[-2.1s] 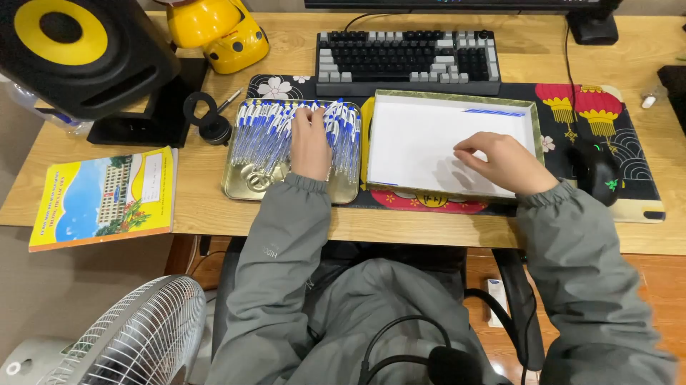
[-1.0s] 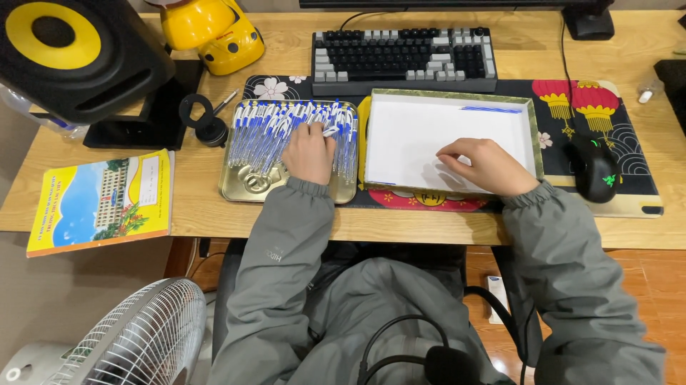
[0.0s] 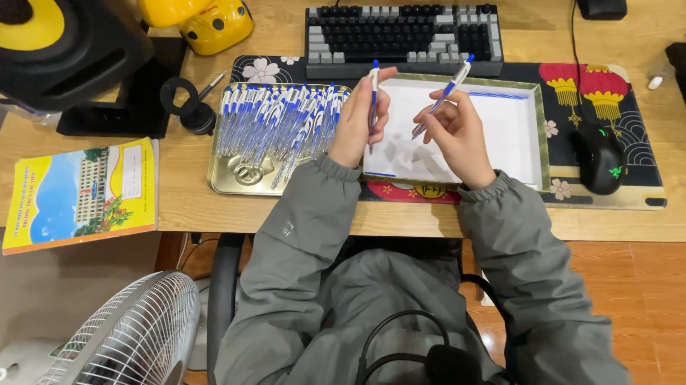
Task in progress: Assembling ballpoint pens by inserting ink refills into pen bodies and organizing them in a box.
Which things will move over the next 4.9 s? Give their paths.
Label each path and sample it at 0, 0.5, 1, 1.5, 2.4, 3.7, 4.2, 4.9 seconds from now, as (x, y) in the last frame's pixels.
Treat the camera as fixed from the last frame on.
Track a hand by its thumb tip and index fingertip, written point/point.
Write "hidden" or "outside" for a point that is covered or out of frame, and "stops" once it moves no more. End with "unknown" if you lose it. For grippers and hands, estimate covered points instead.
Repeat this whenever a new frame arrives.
blue and white ballpoint pen: (444, 96) (441, 102) (446, 106) (476, 130) (444, 139) (414, 173) (413, 180) (458, 130)
clear pen barrel with white clip: (373, 104) (386, 117) (389, 113) (405, 114) (392, 110) (372, 86) (374, 82) (416, 57)
blue pen push button: (375, 64) (386, 76) (362, 84) (373, 97) (374, 103) (391, 157) (382, 162) (394, 171)
left hand: (368, 79)/(395, 70) (383, 95)/(393, 79) (380, 94)/(369, 90) (393, 101)/(389, 92) (399, 106)/(392, 98) (379, 97)/(382, 81) (380, 97)/(378, 80) (395, 108)/(394, 90)
right hand: (424, 114)/(430, 99) (418, 124)/(475, 62) (428, 116)/(478, 66) (441, 110)/(453, 122) (408, 114)/(404, 108) (389, 164)/(385, 157) (382, 169)/(375, 159) (430, 96)/(420, 87)

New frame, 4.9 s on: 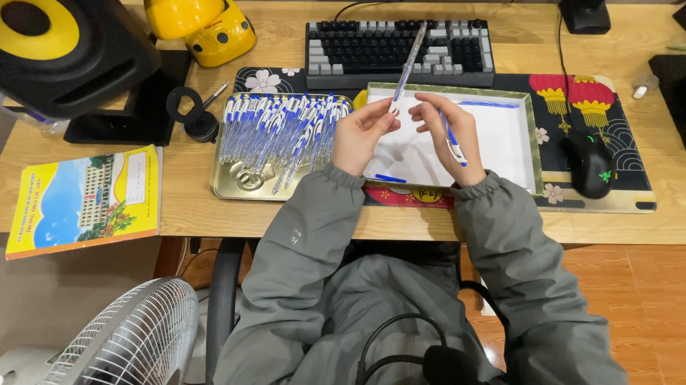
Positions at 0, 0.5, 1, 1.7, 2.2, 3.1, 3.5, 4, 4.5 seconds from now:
blue and white ballpoint pen: (451, 137) (482, 107) (519, 146) (524, 159) (501, 97) (377, 126) (372, 119) (411, 81) (450, 99)
clear pen barrel with white clip: (408, 66) (459, 52) (470, 139) (486, 181) (486, 181) hidden hidden hidden hidden
blue ink refill: (405, 75) (424, 99) (421, 100) (421, 100) (403, 97) (364, 67) (367, 69) (348, 62) (423, 69)
left hand: (391, 117)/(390, 100) (405, 129)/(409, 116) (404, 127)/(409, 117) (404, 127)/(409, 116) (385, 121)/(389, 108) (358, 101)/(357, 89) (362, 104)/(361, 91) (356, 99)/(355, 87) (357, 110)/(360, 102)
right hand: (423, 105)/(414, 96) (448, 65)/(443, 66) (489, 144)/(485, 136) (489, 151)/(481, 143) (462, 59)/(459, 60) (375, 118)/(371, 114) (373, 115)/(372, 111) (402, 63)/(408, 76) (431, 82)/(434, 76)

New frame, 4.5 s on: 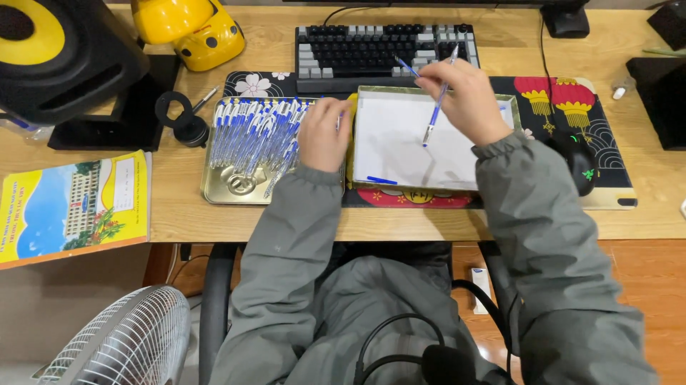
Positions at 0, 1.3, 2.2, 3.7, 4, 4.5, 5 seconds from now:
blue and white ballpoint pen: (439, 99) (474, 111) (425, 132) (406, 152) (409, 152) (408, 160) (390, 187)
blue ink refill: (413, 71) (465, 106) (472, 111) stops
clear pen barrel with white clip: hidden hidden (369, 115) (367, 121) (364, 121) (348, 113) (344, 111)
blue pen push button: hidden hidden (347, 101) (378, 119) (377, 118) (382, 135) (360, 173)
left hand: (348, 111)/(351, 104) (317, 125)/(315, 118) (354, 103)/(354, 97) (380, 120)/(377, 117) (382, 120)/(377, 115) (364, 107)/(356, 100) (357, 106)/(350, 99)
right hand: (421, 83)/(423, 77) (467, 93)/(471, 95) (382, 118)/(378, 111) (380, 115)/(377, 111) (375, 115)/(376, 110) (385, 139)/(376, 133) (364, 174)/(359, 172)

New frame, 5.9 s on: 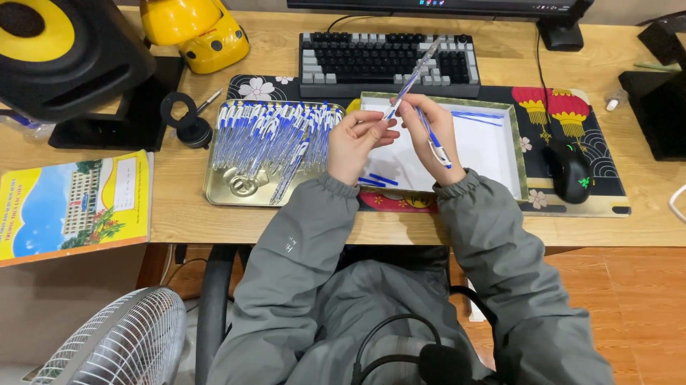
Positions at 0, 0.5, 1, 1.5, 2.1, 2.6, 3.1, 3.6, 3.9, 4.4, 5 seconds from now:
blue and white ballpoint pen: (432, 136) (439, 131) (502, 123) (486, 148) (499, 153) (454, 113) (385, 122) (385, 114) (407, 110) (475, 109) (486, 123)
clear pen barrel with white clip: (413, 78) (406, 78) (465, 88) (479, 147) (484, 184) stops
blue ink refill: (405, 88) (403, 94) (416, 100) (418, 92) (424, 98) (415, 106) (349, 72) (345, 70) (357, 74) (466, 89) (479, 123)
left hand: (385, 123)/(382, 115) (392, 130)/(389, 115) (396, 131)/(399, 122) (390, 130)/(391, 116) (392, 130)/(394, 121) (389, 132)/(394, 123) (351, 107)/(350, 97) (354, 109)/(353, 98) (361, 113)/(361, 104) (369, 126)/(375, 119) (317, 125)/(319, 124)
right hand: (402, 103)/(392, 101) (400, 100)/(403, 94) (478, 102)/(480, 102) (479, 140)/(477, 141) (475, 142)/(463, 134) (427, 77)/(423, 87) (385, 114)/(382, 111) (377, 98)/(377, 100) (383, 85)/(375, 90) (466, 96)/(470, 95) (485, 115)/(485, 109)

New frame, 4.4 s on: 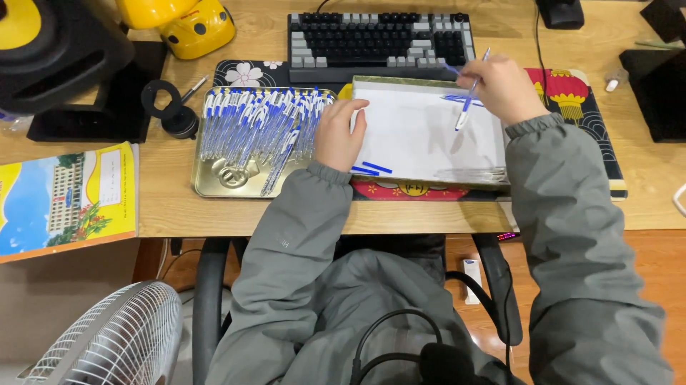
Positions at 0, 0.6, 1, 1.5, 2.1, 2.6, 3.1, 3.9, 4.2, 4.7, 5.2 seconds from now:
blue and white ballpoint pen: (471, 93) (482, 107) (467, 104) (432, 118) (426, 128) (425, 134) (415, 138) (413, 138) (411, 137) (434, 147) (439, 157)
blue ink refill: (459, 73) (474, 108) stops
clear pen barrel with white clip: hidden hidden hidden (364, 96) (366, 106) (360, 115) (364, 106) (361, 106) (364, 106) (381, 125) (384, 131)
blue pen push button: hidden hidden hidden (385, 83) (370, 88) (344, 81) (344, 99) (345, 101) (348, 103) (355, 120) (360, 129)
left hand: (360, 113)/(367, 105) (307, 112)/(309, 111) (311, 119)/(307, 118) (351, 110)/(361, 94) (360, 111)/(365, 97) (350, 106)/(344, 87) (362, 111)/(352, 94) (363, 112)/(353, 94) (357, 107)/(360, 92) (359, 124)/(368, 110) (365, 132)/(374, 119)
right hand: (460, 79)/(465, 78) (481, 98)/(480, 93) (461, 93)/(460, 87) (409, 102)/(407, 91) (400, 88)/(387, 79) (387, 110)/(383, 96) (374, 114)/(374, 107) (372, 111)/(371, 108) (371, 113)/(372, 106) (389, 123)/(387, 118) (394, 130)/(391, 131)

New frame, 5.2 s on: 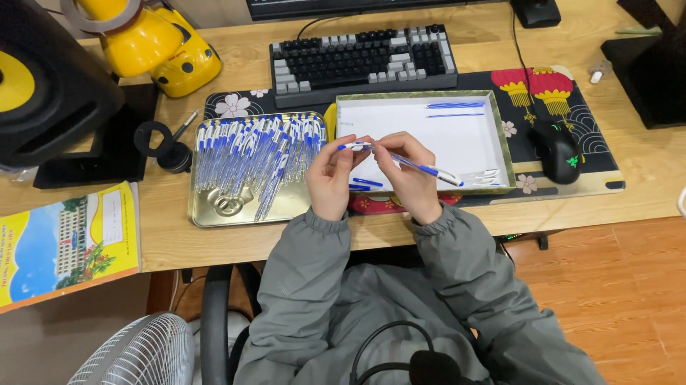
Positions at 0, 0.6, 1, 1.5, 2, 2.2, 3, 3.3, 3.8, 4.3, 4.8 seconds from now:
blue and white ballpoint pen: (420, 168) (420, 186) (399, 194) (397, 171) (392, 183) (408, 155) (504, 78) (481, 160) (436, 144) (360, 120) (377, 144)
clear pen barrel with white clip: (364, 148) (363, 151) (358, 158) (330, 139) (341, 114) (368, 100) (439, 59) (453, 156) hidden hidden hidden
blue ink refill: hidden hidden hidden hidden (340, 118) (365, 106) (377, 125) (378, 127) (386, 130) (328, 109) (344, 117)
blue pen push button: (342, 148) (352, 154) (371, 160) (374, 143) (363, 185) stops
left hand: (346, 150)/(354, 136) (362, 153)/(361, 142) (370, 156)/(370, 144) (336, 148)/(332, 135) (338, 146)/(331, 133) (354, 150)/(347, 136) (369, 157)/(368, 147) (368, 156)/(366, 145) (370, 158)/(368, 147) (333, 146)/(330, 139) (348, 150)/(349, 144)
right hand: (373, 146)/(371, 147) (383, 149)/(371, 142) (369, 161)/(370, 155) (371, 144)/(369, 141) (357, 164)/(349, 160) (371, 131)/(359, 132) (447, 34)/(434, 34) (480, 148)/(462, 152) (397, 122)/(391, 114) (365, 112)/(367, 111) (338, 129)/(332, 125)

